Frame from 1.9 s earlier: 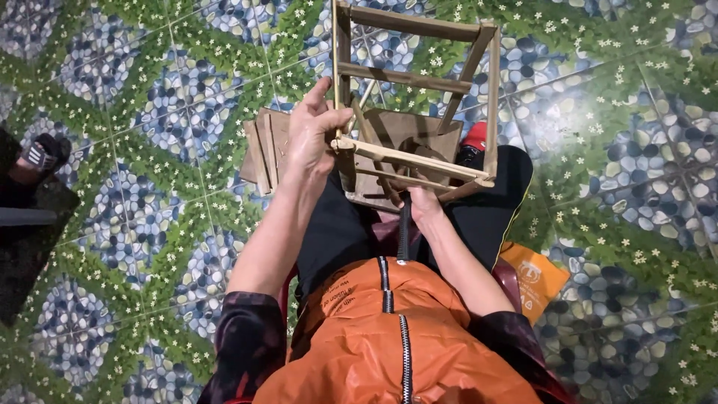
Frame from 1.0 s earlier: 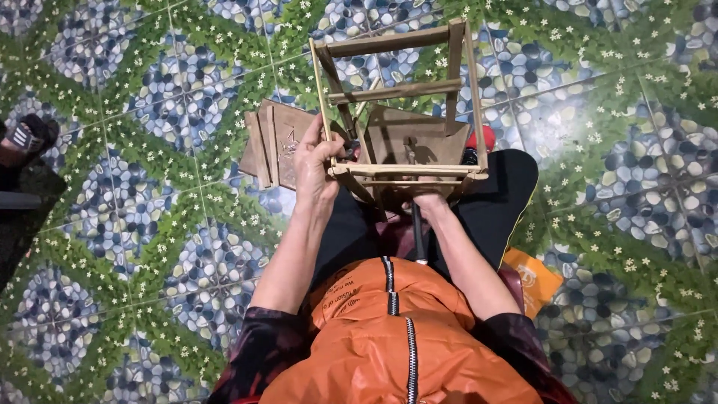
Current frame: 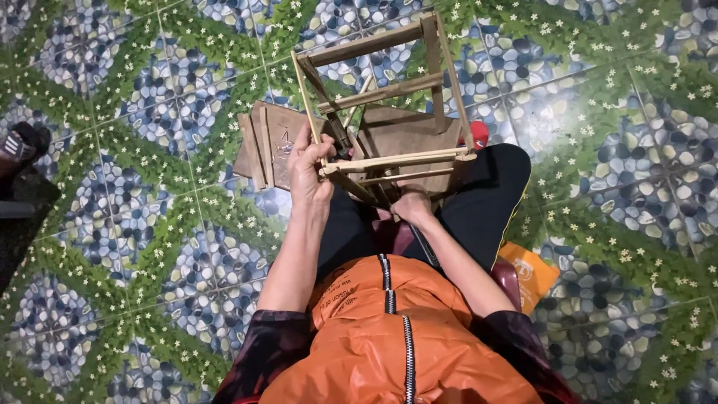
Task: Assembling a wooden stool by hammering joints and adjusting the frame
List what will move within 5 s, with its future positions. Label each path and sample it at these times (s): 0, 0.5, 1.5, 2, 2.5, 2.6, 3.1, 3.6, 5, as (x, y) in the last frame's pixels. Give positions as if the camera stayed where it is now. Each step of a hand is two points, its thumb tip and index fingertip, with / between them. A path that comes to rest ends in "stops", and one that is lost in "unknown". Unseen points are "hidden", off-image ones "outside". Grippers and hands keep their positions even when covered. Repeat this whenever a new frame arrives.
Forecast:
wooden stool frame: (387, 110) (407, 110) (402, 108) (407, 108) (408, 107) (409, 107) (405, 109) (413, 110) (424, 117)
claw hammer with black handle: (417, 227) (414, 222) (427, 219) (429, 211) (422, 205) (423, 204) (422, 204) (431, 205) (435, 216)
left hand: (326, 145)/(307, 122) (354, 131)/(326, 97) (356, 135)/(323, 109) (372, 135)/(334, 105) (372, 133)/(334, 103) (372, 133)/(334, 103) (366, 137)/(328, 109) (376, 147)/(338, 110) (373, 158)/(346, 121)
right hand: (386, 212)/(399, 207) (400, 192)/(411, 190) (395, 191)/(400, 166) (403, 169)/(401, 169) (403, 166)/(403, 164) (403, 166)/(402, 165) (402, 168)/(404, 167) (408, 170)/(414, 171) (419, 179)/(427, 187)

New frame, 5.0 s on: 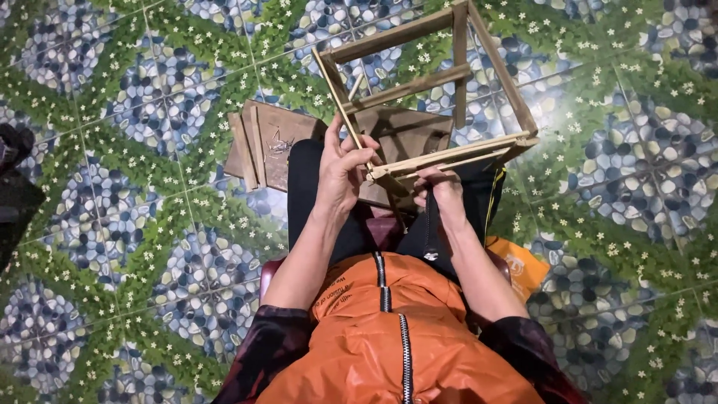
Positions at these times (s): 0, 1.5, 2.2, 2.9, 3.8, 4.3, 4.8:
wooden stool frame: (420, 110) (427, 114) (417, 127) (412, 120) (407, 116) (378, 117) (384, 121)
claw hammer with black handle: (432, 209) (438, 186) (432, 166) (423, 158) (439, 163) (433, 175) (446, 188)
left hand: (369, 151)/(341, 114) (390, 203)/(384, 188) (360, 199)/(359, 193) (351, 194)/(360, 186) (351, 192)/(363, 180) (359, 177)/(371, 141) (387, 181)/(397, 154)
right hand: (415, 172)/(423, 180) (419, 152)/(433, 162) (419, 125)/(427, 130) (411, 115)/(416, 124) (439, 111)/(438, 137) (434, 119)/(427, 146) (450, 134)/(438, 158)

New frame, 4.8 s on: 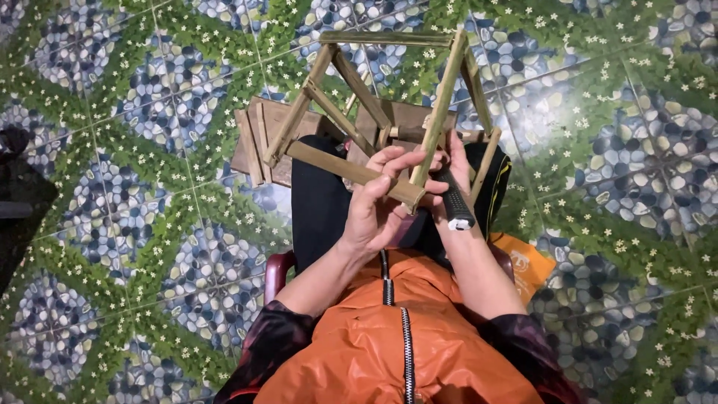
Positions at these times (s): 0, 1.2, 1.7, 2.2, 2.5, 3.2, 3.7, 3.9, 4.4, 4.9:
wooden stool frame: (387, 118) (386, 130) (381, 131) (380, 128) (389, 130) (401, 101) (394, 104) (393, 104) (385, 105) (385, 105)
claw hammer with black handle: (449, 185) (475, 292) (486, 323) (535, 171) (505, 114) (509, 123) (518, 151) (494, 174) (431, 176) (425, 176)
left hand: (389, 177)/(399, 151) (362, 160)/(388, 144) (332, 158)/(378, 130) (333, 152)/(382, 132) (350, 152)/(396, 132) (360, 132)/(401, 119) (354, 142)/(394, 133) (351, 146)/(391, 137) (354, 159)/(389, 148) (347, 158)/(386, 150)
right hand: (453, 131)/(440, 155) (442, 292)/(422, 257) (463, 328)/(450, 272) (498, 165)/(518, 154) (489, 94)/(503, 95) (504, 91)/(518, 98) (502, 133)/(512, 128) (480, 176)/(479, 168) (406, 165)/(409, 173) (408, 178)/(410, 185)

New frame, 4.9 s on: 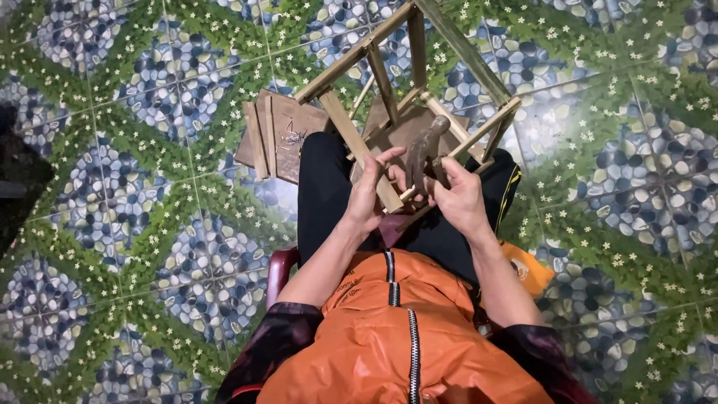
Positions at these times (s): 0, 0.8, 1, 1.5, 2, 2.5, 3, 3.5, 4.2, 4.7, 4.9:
claw hammer with black handle: (442, 177) (444, 173) (445, 172) (446, 171) (450, 168) (457, 167) (459, 167) stops
left hand: (364, 154)/(402, 149) (377, 168)/(398, 170) (376, 160)/(398, 166) (376, 165)/(398, 162) (387, 179)/(402, 161) (389, 181)/(408, 168) (390, 185)/(409, 173) (393, 184)/(415, 174) stops
right hand: (423, 179)/(426, 186) (424, 176)/(425, 182) (426, 175)/(427, 180) (427, 175)/(428, 176) (430, 173)/(431, 175) (440, 171)/(440, 170) (444, 170)/(445, 168) stops

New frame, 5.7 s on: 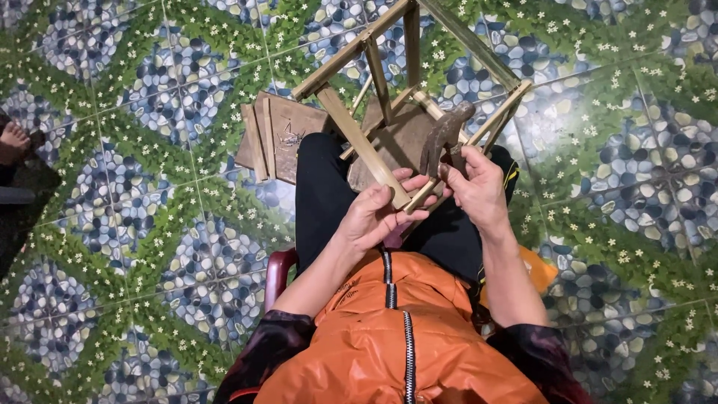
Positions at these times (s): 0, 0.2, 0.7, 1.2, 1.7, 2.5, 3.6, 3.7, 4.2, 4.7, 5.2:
wooden stool frame: (408, 103) (409, 103) (407, 103) (404, 103) (405, 100) (408, 94) (434, 60) (429, 64) (407, 71) (399, 75) (411, 94)
claw hammer with black handle: (457, 162) (456, 162) (455, 163) (453, 167) (508, 159) (510, 153) (529, 166) (531, 165) (516, 168) (512, 156) (467, 189)
left hand: (389, 186)/(410, 171) (386, 183)/(412, 172) (389, 178)/(414, 169) (420, 181)/(430, 155) (427, 177)/(444, 157) (427, 188)/(446, 158) (410, 172)/(418, 136) (405, 174)/(413, 136) (379, 163)/(386, 133) (374, 159)/(376, 133) (367, 157)/(370, 134)
right hand: (440, 164)/(442, 163) (440, 164)/(442, 163) (437, 163)/(439, 161) (439, 168)/(439, 159) (479, 151)/(491, 133) (493, 145)/(495, 137) (525, 141)/(524, 139) (531, 139)/(529, 138) (514, 145)/(516, 140) (502, 151)/(501, 149) (447, 171)/(445, 171)

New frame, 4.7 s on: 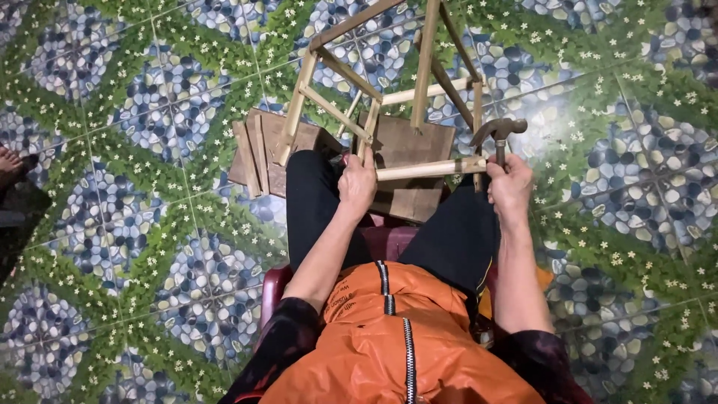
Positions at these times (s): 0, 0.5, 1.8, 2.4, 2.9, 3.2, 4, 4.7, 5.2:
wooden stool frame: (387, 92) (400, 109) (403, 123) (401, 123) (402, 125) (400, 125) (401, 121) (413, 122) (430, 123)
claw hammer with black handle: (500, 168) (458, 202) (421, 215) (417, 212) (418, 208) (415, 210) (414, 201) (419, 190) (413, 194)
left hand: (366, 174)/(367, 148) (359, 172)/(360, 150) (354, 184)/(351, 176) (354, 181)/(354, 179) (357, 189)/(353, 185) (359, 191)/(354, 181) (358, 186)/(354, 181) (354, 186)/(356, 179) (365, 187)/(363, 184)
right hand: (491, 164)/(490, 161) (437, 185)/(436, 185) (406, 209)/(404, 208) (402, 207)/(402, 206) (402, 208)/(406, 196) (401, 206)/(403, 206) (410, 207)/(408, 192) (412, 191)/(411, 187) (410, 193)/(409, 186)

